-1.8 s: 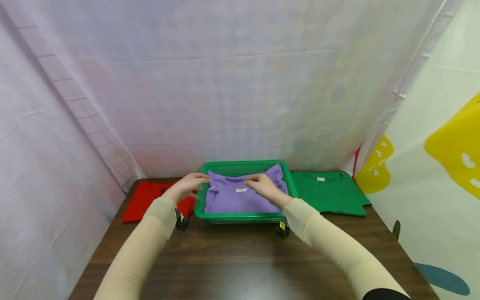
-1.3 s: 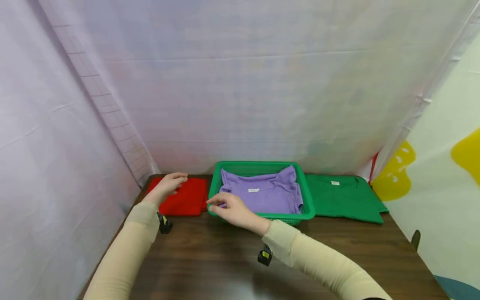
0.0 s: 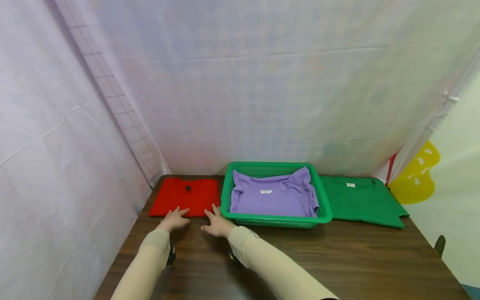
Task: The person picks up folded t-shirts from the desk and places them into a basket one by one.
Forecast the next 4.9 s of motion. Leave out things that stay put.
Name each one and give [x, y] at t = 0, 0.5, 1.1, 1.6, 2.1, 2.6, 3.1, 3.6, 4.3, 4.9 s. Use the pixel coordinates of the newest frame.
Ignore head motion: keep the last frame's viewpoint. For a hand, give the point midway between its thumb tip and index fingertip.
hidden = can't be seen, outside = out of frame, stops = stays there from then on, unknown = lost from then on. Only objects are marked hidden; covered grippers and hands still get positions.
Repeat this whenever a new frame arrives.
folded red t-shirt: [186, 197] [185, 197] [185, 198] [184, 203] [183, 208] [182, 213] [181, 218] [179, 223] stops
left hand: [197, 213] [198, 216] [198, 217] [196, 222] [194, 228] [192, 233] [190, 239] [189, 245] [181, 226] [181, 232]
right hand: [211, 217] [211, 217] [212, 220] [211, 228] [210, 235] [208, 242] [207, 249] [206, 257] [206, 238] [206, 242]

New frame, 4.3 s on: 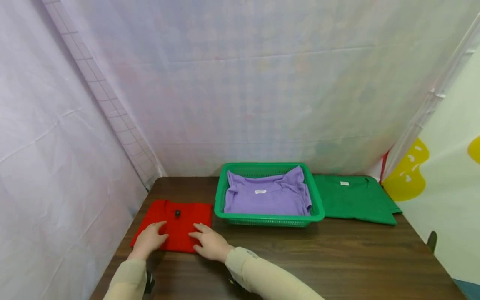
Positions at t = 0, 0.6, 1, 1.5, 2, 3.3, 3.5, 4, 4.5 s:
folded red t-shirt: [173, 225] [173, 227] [172, 234] [171, 240] [171, 244] [174, 247] [176, 249] [181, 252] [192, 255]
left hand: [176, 227] [176, 233] [174, 241] [173, 248] [173, 252] [174, 251] [175, 253] [181, 257] [189, 262]
right hand: [200, 238] [201, 242] [200, 250] [199, 259] stops

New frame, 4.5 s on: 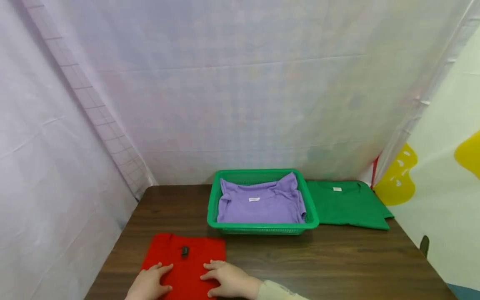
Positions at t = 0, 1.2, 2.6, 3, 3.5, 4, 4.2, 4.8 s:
folded red t-shirt: [184, 268] [206, 270] [250, 272] [262, 274] [267, 273] stops
right hand: [212, 283] [236, 284] [282, 281] [294, 278] [300, 275] [314, 262] [315, 264] [308, 267]

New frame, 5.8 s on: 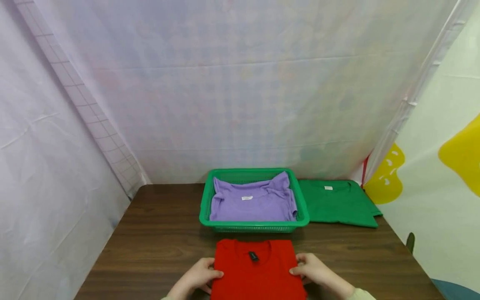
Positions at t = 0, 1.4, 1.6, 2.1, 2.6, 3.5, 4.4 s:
left hand: [232, 268] [230, 264] [230, 264] [228, 263] [227, 262] [225, 263] [221, 256]
right hand: [295, 267] [298, 263] [299, 262] [300, 262] [300, 261] [303, 260] [300, 252]

